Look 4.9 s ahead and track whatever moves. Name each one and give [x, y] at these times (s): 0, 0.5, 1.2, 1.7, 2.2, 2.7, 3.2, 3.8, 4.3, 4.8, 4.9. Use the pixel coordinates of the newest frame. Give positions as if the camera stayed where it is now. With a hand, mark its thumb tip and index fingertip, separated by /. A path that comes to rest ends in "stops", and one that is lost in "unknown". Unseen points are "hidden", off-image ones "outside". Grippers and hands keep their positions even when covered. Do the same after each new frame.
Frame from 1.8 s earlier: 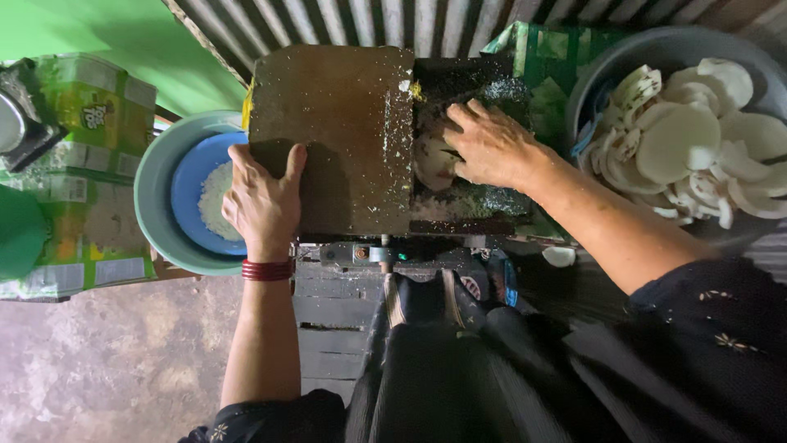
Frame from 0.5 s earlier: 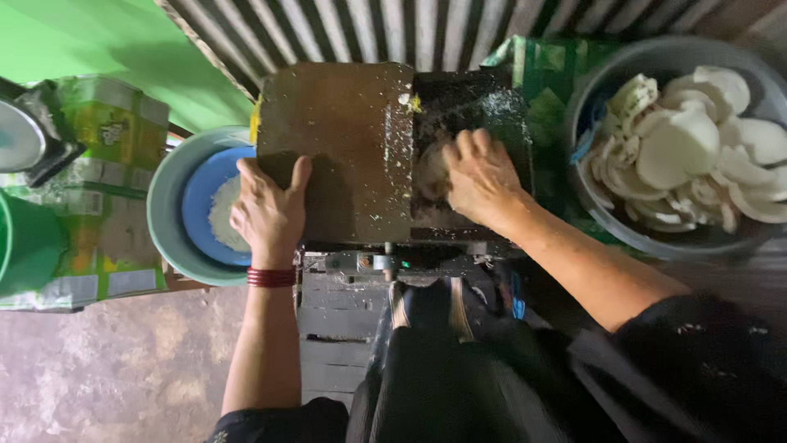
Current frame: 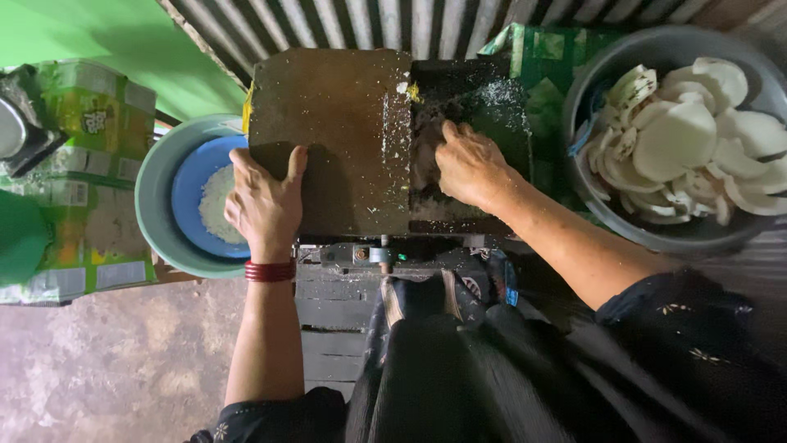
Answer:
left hand: [302, 151]/[250, 160] [303, 152]/[251, 158] [304, 150]/[253, 160] [304, 151]/[251, 159] [302, 150]/[250, 160] [303, 151]/[252, 161] [305, 151]/[250, 158] [304, 151]/[252, 161] [305, 149]/[252, 158] [299, 158]/[242, 163] [296, 159]/[232, 157]
right hand: [454, 172]/[454, 166] [447, 173]/[449, 173] [453, 176]/[457, 169] [450, 176]/[450, 174] [448, 173]/[443, 168] [452, 173]/[451, 164] [448, 170]/[441, 154] [452, 163]/[458, 167] [454, 173]/[457, 178] [438, 185]/[442, 189] [432, 181]/[437, 186]

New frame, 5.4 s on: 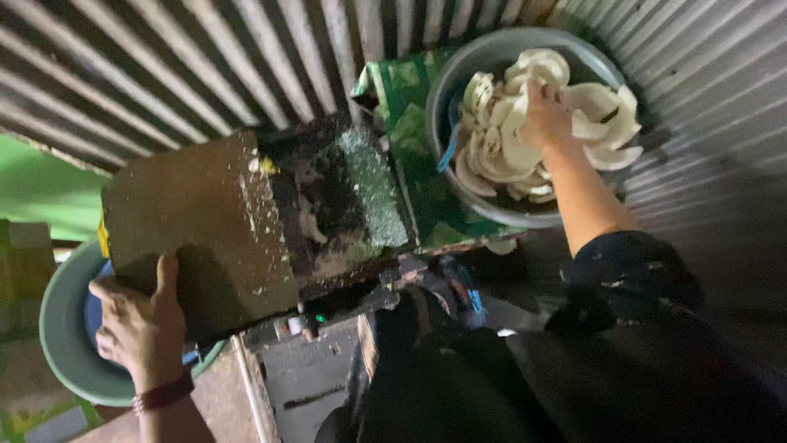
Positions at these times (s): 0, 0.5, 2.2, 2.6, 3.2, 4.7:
bunch of large white coconut slices: [523, 135] [451, 116] [296, 219] [311, 212] [333, 203] [332, 205]
right hand: [521, 124]/[530, 72] [472, 112]/[466, 86] [283, 253]/[276, 209] [311, 246]/[307, 224] [366, 223]/[340, 185] [362, 220]/[351, 192]

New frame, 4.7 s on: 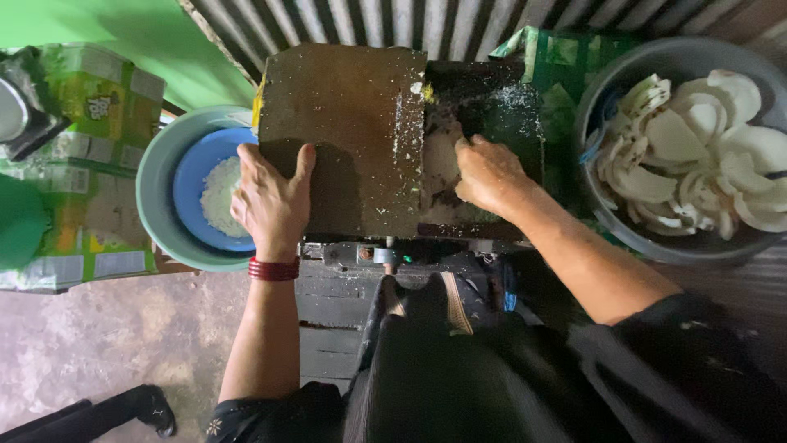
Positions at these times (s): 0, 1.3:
right hand: [466, 182]/[465, 152] [456, 179]/[461, 177]

